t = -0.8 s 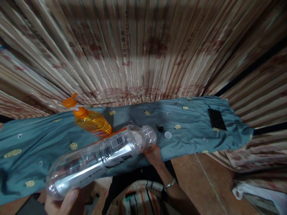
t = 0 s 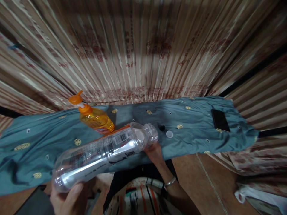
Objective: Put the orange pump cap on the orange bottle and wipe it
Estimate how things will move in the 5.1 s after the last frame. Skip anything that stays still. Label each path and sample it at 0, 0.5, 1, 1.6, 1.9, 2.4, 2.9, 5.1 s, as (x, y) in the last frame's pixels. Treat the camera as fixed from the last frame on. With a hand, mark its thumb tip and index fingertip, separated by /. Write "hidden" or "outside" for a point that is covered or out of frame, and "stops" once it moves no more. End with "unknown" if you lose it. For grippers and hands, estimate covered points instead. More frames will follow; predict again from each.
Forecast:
left hand: (86, 176)/(74, 168) (84, 177)/(74, 169) (84, 175)/(75, 165) (84, 177)/(74, 170) (86, 178)/(73, 168) (89, 177)/(73, 168) (89, 179)/(66, 166) (86, 178)/(70, 168)

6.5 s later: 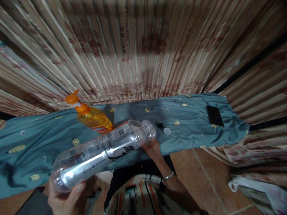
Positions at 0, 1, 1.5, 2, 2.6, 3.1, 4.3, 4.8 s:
left hand: (86, 176)/(67, 168) (83, 174)/(66, 165) (84, 176)/(66, 166) (86, 175)/(65, 167) (84, 175)/(64, 165) (84, 174)/(66, 164) (84, 176)/(62, 169) (86, 177)/(59, 170)

